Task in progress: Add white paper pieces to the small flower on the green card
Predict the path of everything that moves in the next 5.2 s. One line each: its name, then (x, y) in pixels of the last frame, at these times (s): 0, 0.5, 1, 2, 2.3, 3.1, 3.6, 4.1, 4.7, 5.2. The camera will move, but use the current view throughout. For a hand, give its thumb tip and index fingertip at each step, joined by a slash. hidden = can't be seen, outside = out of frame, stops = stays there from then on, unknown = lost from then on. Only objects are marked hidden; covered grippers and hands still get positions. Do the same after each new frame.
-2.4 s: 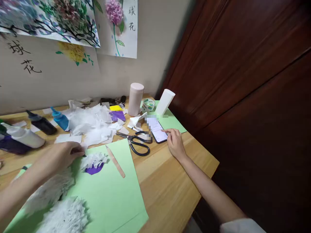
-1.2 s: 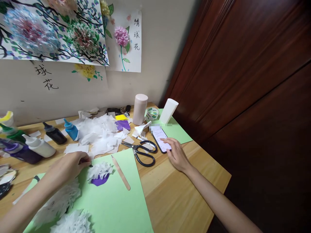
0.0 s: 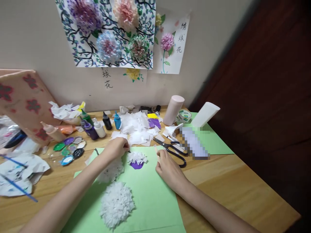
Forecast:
wooden craft stick: (157, 154) (157, 154) (157, 154) (160, 162) stops
small white tissue paper piece: hidden hidden (126, 140) (147, 156) (153, 162) (152, 159) stops
left hand: (127, 148)/(127, 149) (126, 143)/(126, 141) (127, 143)/(127, 144) (150, 155)/(145, 156) (156, 162)/(151, 164) (156, 159)/(152, 159) (156, 160)/(152, 159) (156, 161)/(152, 162) stops
right hand: (161, 163)/(156, 157) (161, 161)/(155, 157) (160, 160)/(153, 162) (161, 157)/(155, 158) (154, 164)/(156, 165) (198, 144)/(192, 139) (198, 144)/(191, 139) (212, 148)/(203, 145) (204, 151)/(196, 144) (210, 148)/(201, 142)

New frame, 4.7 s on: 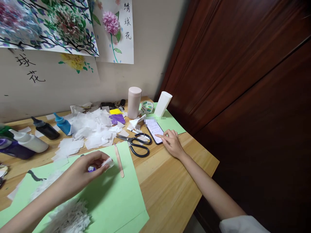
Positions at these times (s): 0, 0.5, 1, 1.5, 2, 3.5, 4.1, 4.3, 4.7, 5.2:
small white tissue paper piece: (108, 162) (109, 163) (108, 163) (108, 163) (108, 163) (109, 164) (107, 163) (107, 164) (110, 167) (114, 171)
left hand: (111, 164)/(111, 165) (111, 165)/(110, 167) (111, 164)/(110, 166) (111, 166)/(110, 166) (112, 165)/(110, 166) (111, 166)/(110, 166) (111, 165)/(106, 170) (111, 165)/(106, 169) (112, 169)/(110, 171) (115, 165)/(114, 172)
right hand: (162, 138)/(156, 134) (167, 134)/(161, 130) (162, 135)/(156, 130) (164, 135)/(158, 130) (170, 134)/(164, 134) (170, 136)/(164, 136) (168, 136)/(161, 134) (149, 146)/(141, 144) (113, 173)/(117, 175) (139, 146)/(135, 148)

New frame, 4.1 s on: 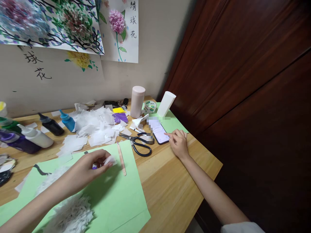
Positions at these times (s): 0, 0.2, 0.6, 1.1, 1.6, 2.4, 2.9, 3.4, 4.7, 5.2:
small white tissue paper piece: (111, 161) (110, 162) (114, 165) (117, 168) stops
left hand: (115, 163)/(110, 167) (115, 162)/(110, 166) (116, 167)/(113, 169) (118, 163)/(117, 169) stops
right hand: (171, 136)/(164, 134) (153, 145)/(144, 143) (117, 171)/(120, 172) (143, 145)/(138, 147) (173, 133)/(177, 143) (171, 133)/(176, 143) (171, 135)/(175, 145) (165, 137)/(158, 135) (161, 137)/(158, 129) (160, 137)/(156, 130)

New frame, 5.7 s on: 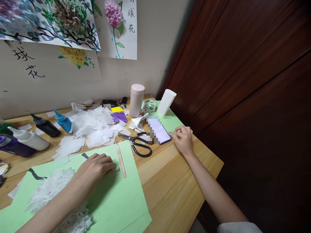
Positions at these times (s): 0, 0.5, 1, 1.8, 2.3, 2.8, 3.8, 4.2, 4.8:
right hand: (174, 132)/(168, 134) (171, 132)/(165, 129) (164, 135)/(158, 128) (165, 135)/(157, 132) (163, 137)/(156, 130) (168, 132)/(162, 127) stops

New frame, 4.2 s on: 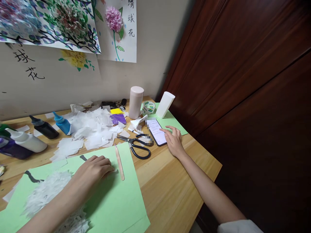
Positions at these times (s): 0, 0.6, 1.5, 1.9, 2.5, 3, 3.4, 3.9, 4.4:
right hand: (166, 135)/(160, 129) (166, 134)/(161, 129) (167, 134)/(161, 129) (164, 136)/(158, 130) (164, 135)/(158, 130) (168, 137)/(162, 138) (167, 137)/(160, 138) (169, 134)/(163, 133) (161, 139)/(154, 133)

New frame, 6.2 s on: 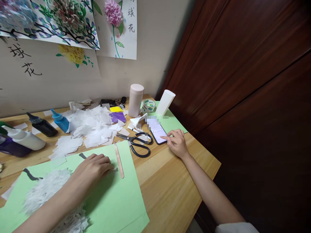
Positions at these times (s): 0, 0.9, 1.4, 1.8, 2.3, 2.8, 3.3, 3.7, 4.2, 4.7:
right hand: (167, 138)/(159, 137) (166, 135)/(158, 130) (172, 134)/(166, 136) (171, 134)/(165, 136) (164, 136)/(157, 132) (161, 138)/(154, 130) (163, 137)/(156, 130) (162, 137)/(157, 128) (166, 134)/(159, 131) (168, 135)/(162, 132)

